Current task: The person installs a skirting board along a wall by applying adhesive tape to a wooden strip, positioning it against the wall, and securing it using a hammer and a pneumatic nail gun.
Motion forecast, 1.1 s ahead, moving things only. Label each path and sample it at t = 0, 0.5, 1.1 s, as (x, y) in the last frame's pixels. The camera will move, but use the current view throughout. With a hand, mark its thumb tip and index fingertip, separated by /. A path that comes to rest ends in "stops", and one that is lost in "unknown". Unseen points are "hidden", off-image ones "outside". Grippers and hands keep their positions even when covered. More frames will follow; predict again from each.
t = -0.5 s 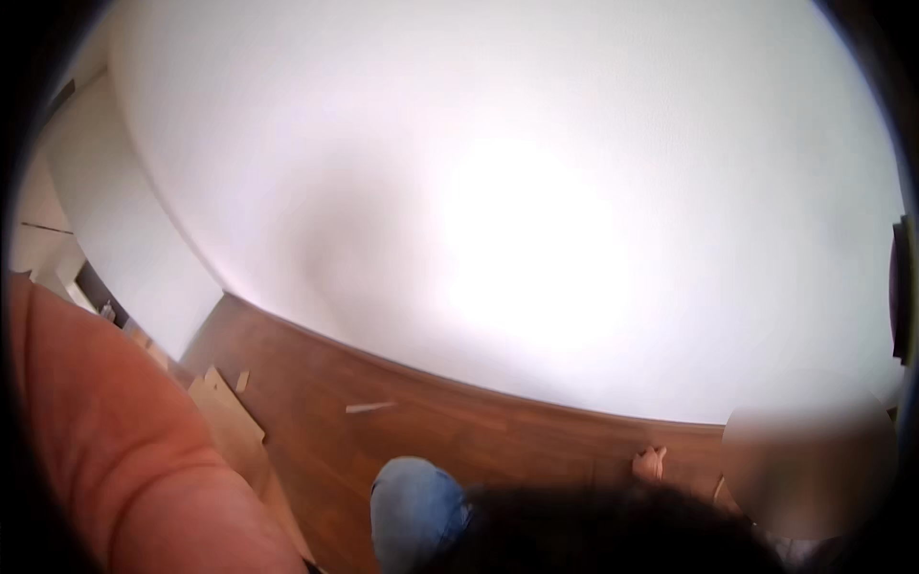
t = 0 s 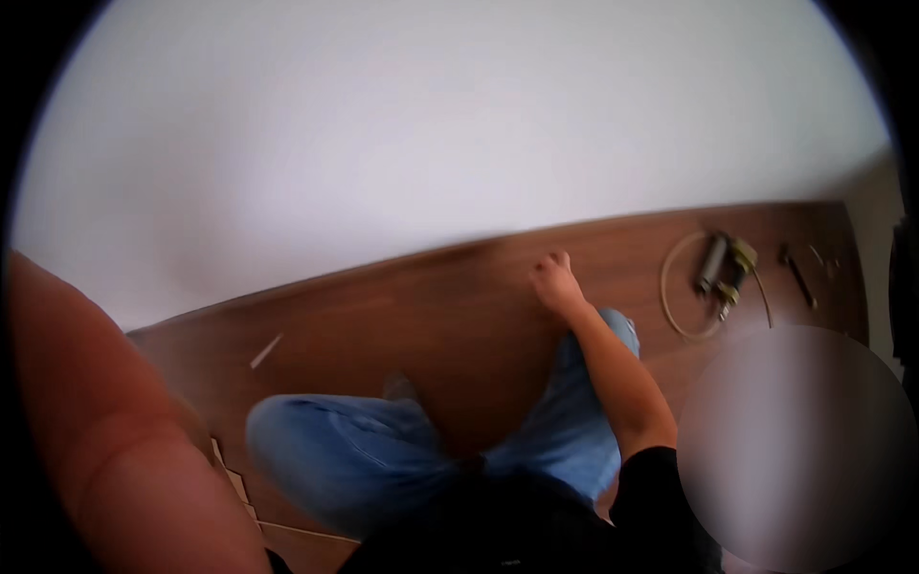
left hand: (189, 429)/(249, 416) (357, 230)/(403, 187) (517, 258)/(511, 252)
right hand: (540, 271)/(541, 262) (694, 403)/(712, 400) (678, 433)/(696, 428)

